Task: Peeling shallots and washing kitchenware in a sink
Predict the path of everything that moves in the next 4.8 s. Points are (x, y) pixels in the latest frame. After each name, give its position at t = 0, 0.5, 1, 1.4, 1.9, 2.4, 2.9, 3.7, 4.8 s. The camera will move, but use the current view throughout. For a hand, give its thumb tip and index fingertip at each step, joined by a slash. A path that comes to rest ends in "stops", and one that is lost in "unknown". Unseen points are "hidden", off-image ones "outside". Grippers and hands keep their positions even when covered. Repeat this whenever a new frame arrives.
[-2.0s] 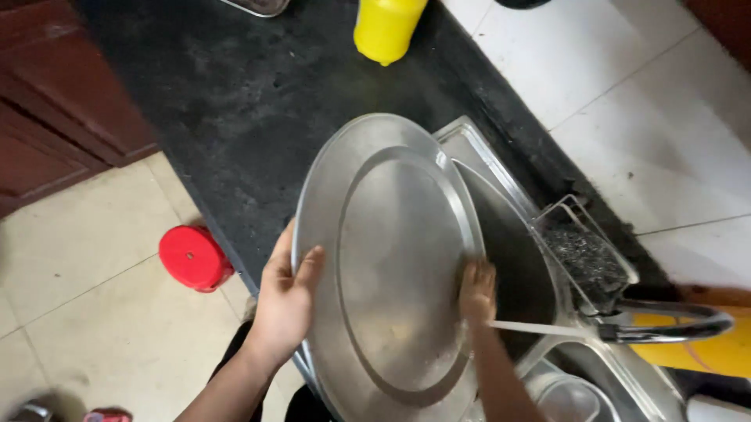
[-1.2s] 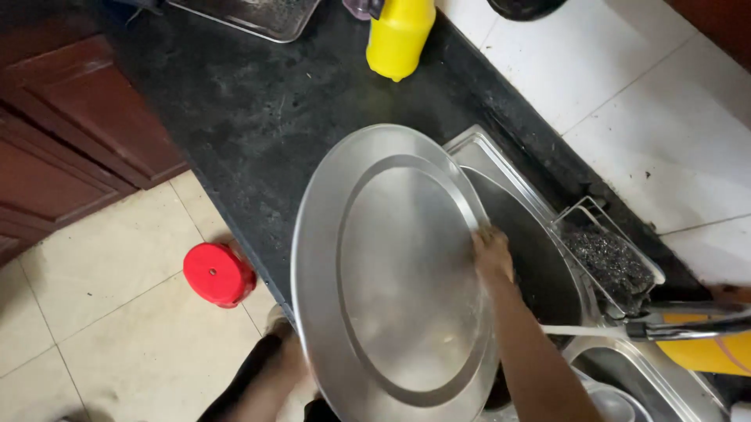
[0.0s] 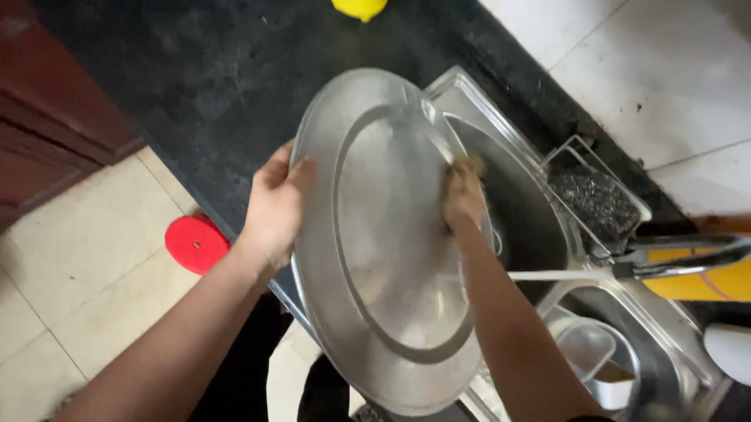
large round metal tray: (390, 240) (372, 239) (394, 246) (390, 247) (397, 245) (405, 242) (414, 239) (415, 235) (404, 234)
golden-brown scouring pad: (462, 173) (485, 198) (389, 97) (455, 272) (489, 275) (480, 275) (596, 286) outside (661, 362)
chrome gooseneck faucet: (702, 258) (702, 258) (702, 258) (702, 258) (702, 258) (702, 258) (702, 258) (686, 257) (686, 257)
left hand: (316, 163)/(322, 146) (299, 290)/(307, 274) (319, 157)/(318, 139) (310, 165)/(312, 146) (314, 162)/(313, 144) (327, 147)/(317, 129) (339, 149)/(351, 145) (343, 157)/(354, 141) (331, 155)/(340, 141)
right hand: (450, 178)/(453, 173) (477, 196)/(484, 199) (384, 121)/(385, 109) (449, 264)/(461, 253) (468, 256)/(467, 247) (473, 261)/(480, 245) (614, 269)/(614, 283) outside (699, 334)/(671, 335)

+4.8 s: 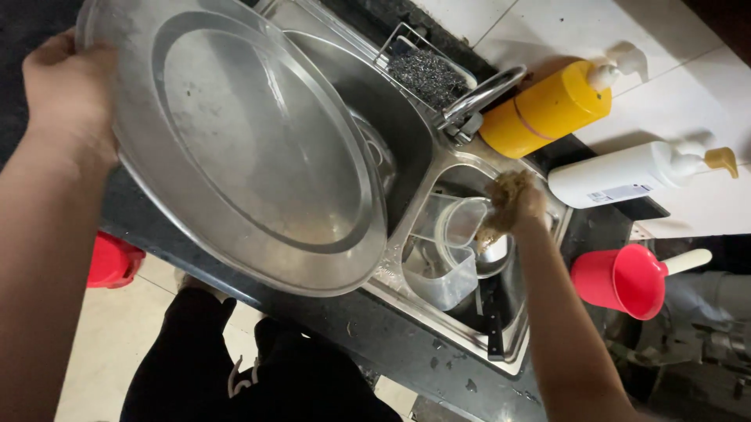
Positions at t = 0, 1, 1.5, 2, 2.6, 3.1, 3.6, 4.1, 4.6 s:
large round metal tray: (241, 135) (235, 142) (211, 126) (186, 120) (209, 121) (219, 134) (189, 122) (218, 125) (231, 122)
golden-brown scouring pad: (506, 199) (198, 73) (203, 87) (365, 167) (185, 92) (367, 138) (169, 71) (300, 248) (200, 174)
left hand: (111, 54)/(118, 38) (98, 50)/(90, 29) (86, 46)/(80, 25) (74, 41)/(82, 12) (36, 8)/(104, 33) (75, 46)/(107, 45) outside/(63, 9) (83, 69)/(78, 43) (96, 51)/(95, 20)
right hand: (525, 168)/(508, 175) (161, 73)/(174, 55) (170, 99)/(186, 43) (342, 177)/(350, 155) (113, 54)/(103, 14) (340, 116)/(349, 120) (92, 42)/(131, 26) (260, 251)/(253, 219) (186, 140)/(176, 105)

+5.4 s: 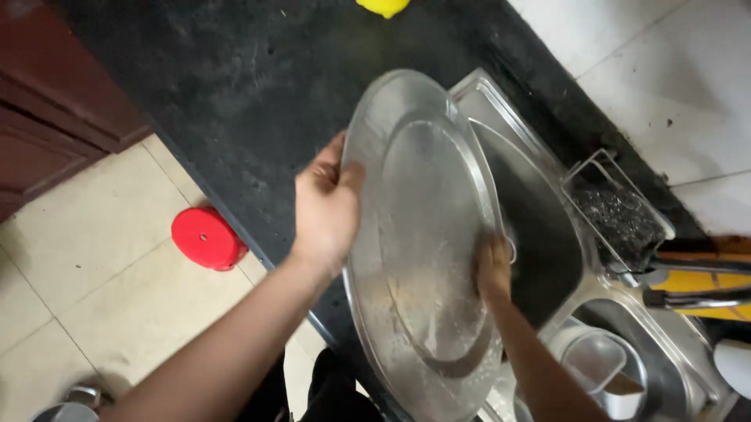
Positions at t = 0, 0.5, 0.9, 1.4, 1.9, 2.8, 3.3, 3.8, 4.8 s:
large round metal tray: (422, 246) (430, 232) (449, 258) (453, 255) (436, 250) (434, 259) (429, 262) (428, 262) (422, 266)
golden-brown scouring pad: (490, 250) (433, 94) (487, 320) (457, 348) (615, 382) (568, 375) stops
chrome gooseneck faucet: (710, 298) (710, 298) (710, 298) (710, 298) (710, 298) (693, 246) (743, 282) stops
left hand: (362, 153)/(359, 120) (375, 156)/(389, 117) (389, 165)/(410, 131) (383, 178)/(401, 149) (370, 167)/(348, 169) (326, 199)/(329, 195) (317, 216)/(318, 210) (321, 221)/(322, 215) (313, 228)/(315, 224)
right hand: (482, 235)/(488, 225) (434, 99)/(436, 86) (486, 311)/(492, 300) (468, 388)/(452, 351) (615, 368)/(607, 360) (615, 269)/(618, 263) (555, 259)/(567, 256) (538, 252)/(509, 254) (550, 278)/(529, 259)

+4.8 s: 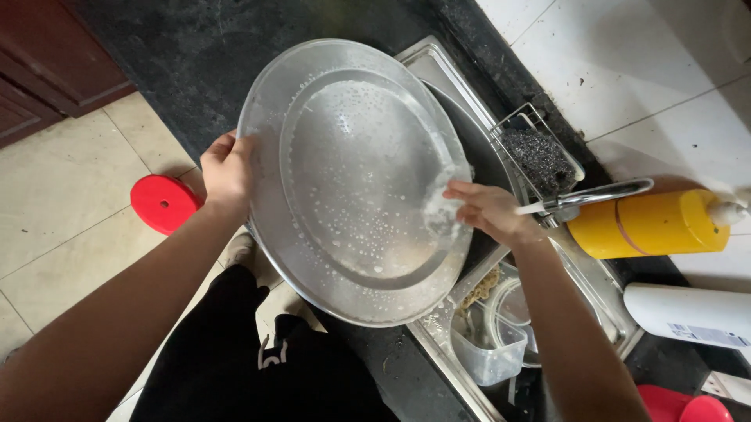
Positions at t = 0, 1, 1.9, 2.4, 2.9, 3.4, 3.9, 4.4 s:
chrome gooseneck faucet: (608, 192) (609, 161) stops
left hand: (254, 137)/(257, 135) (253, 137)/(256, 138) (257, 127)/(262, 128) (188, 107)/(265, 145) (190, 163)/(241, 164) (246, 166)/(257, 157) (213, 167)/(223, 163) (173, 187)/(230, 196)
right hand: (465, 195)/(451, 185) (486, 155)/(468, 148) (377, 180)/(369, 156) (418, 200)/(423, 190) (470, 163)/(452, 145) (373, 164)/(377, 137) (427, 184)/(436, 165) (482, 198)/(483, 178)

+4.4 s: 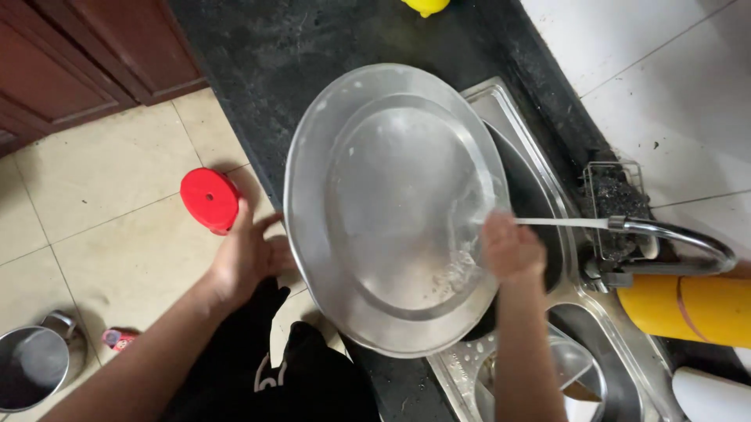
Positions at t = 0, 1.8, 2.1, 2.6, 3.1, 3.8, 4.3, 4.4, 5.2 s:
large round metal tray: (397, 209) (399, 209) (400, 209) (379, 205) (395, 219) (397, 211) (382, 210) (375, 200) (359, 213)
chrome gooseneck faucet: (690, 238) (690, 238) (690, 238) (690, 238) (690, 238) (690, 238) (676, 242) (679, 243) (681, 255)
left hand: (239, 198)/(285, 211) (237, 86)/(270, 110) (257, 59)/(281, 92) (249, 216)/(305, 232) (227, 83)/(270, 112) (240, 120)/(268, 149) (300, 157)/(301, 144) (280, 149)/(292, 136) (261, 129)/(281, 117)
right hand: (529, 249)/(533, 229) (447, 212)/(441, 195) (452, 195)/(462, 185) (427, 272)/(436, 291) (482, 261)/(495, 264) (491, 242)/(484, 251) (607, 294)/(606, 283) (600, 294)/(603, 282) (454, 311)/(442, 295)

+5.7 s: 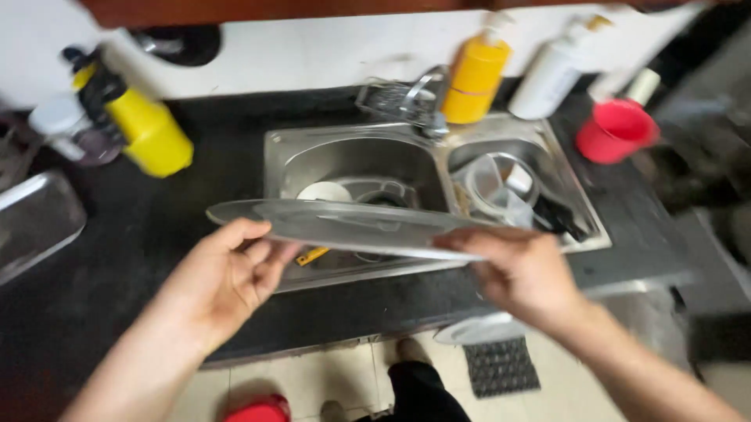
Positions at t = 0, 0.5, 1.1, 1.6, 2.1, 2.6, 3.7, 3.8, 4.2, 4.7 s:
large round metal tray: (364, 229) outside (609, 365) (533, 342) hidden hidden hidden hidden hidden hidden
metal pot with loop handles: (387, 205) (387, 205) (387, 205) (387, 205) (387, 205) (387, 205) (376, 218) (366, 222) (365, 211) (378, 182)
yellow-handled ladle: (317, 252) (317, 252) (317, 252) (317, 252) (317, 252) (317, 252) (364, 160) (380, 167) (424, 182) (419, 152)
steel whisk: hidden (349, 209) (349, 209) (349, 209) (349, 209) (349, 209) (369, 175) (378, 187) (407, 207) hidden
small cream bowl: hidden (370, 235) (370, 235) (370, 235) (370, 235) (370, 235) (379, 208) (376, 220) (387, 224) (403, 231)
left hand: (265, 232)/(267, 229) (400, 320)/(404, 308) (492, 316)/(491, 277) (496, 307)/(495, 271) (478, 291)/(489, 277) (493, 275)/(472, 274) (376, 209)/(373, 212) (367, 212)/(365, 215) (389, 228)/(389, 227) (392, 218)/(394, 217)
right hand: (480, 254)/(441, 242) outside (645, 378)/(641, 382) (567, 347)/(566, 353) (541, 331)/(540, 318) (566, 275)/(580, 293) (555, 253)/(579, 278) (554, 254)/(578, 279) (545, 256)/(571, 279) (534, 235)/(572, 229)

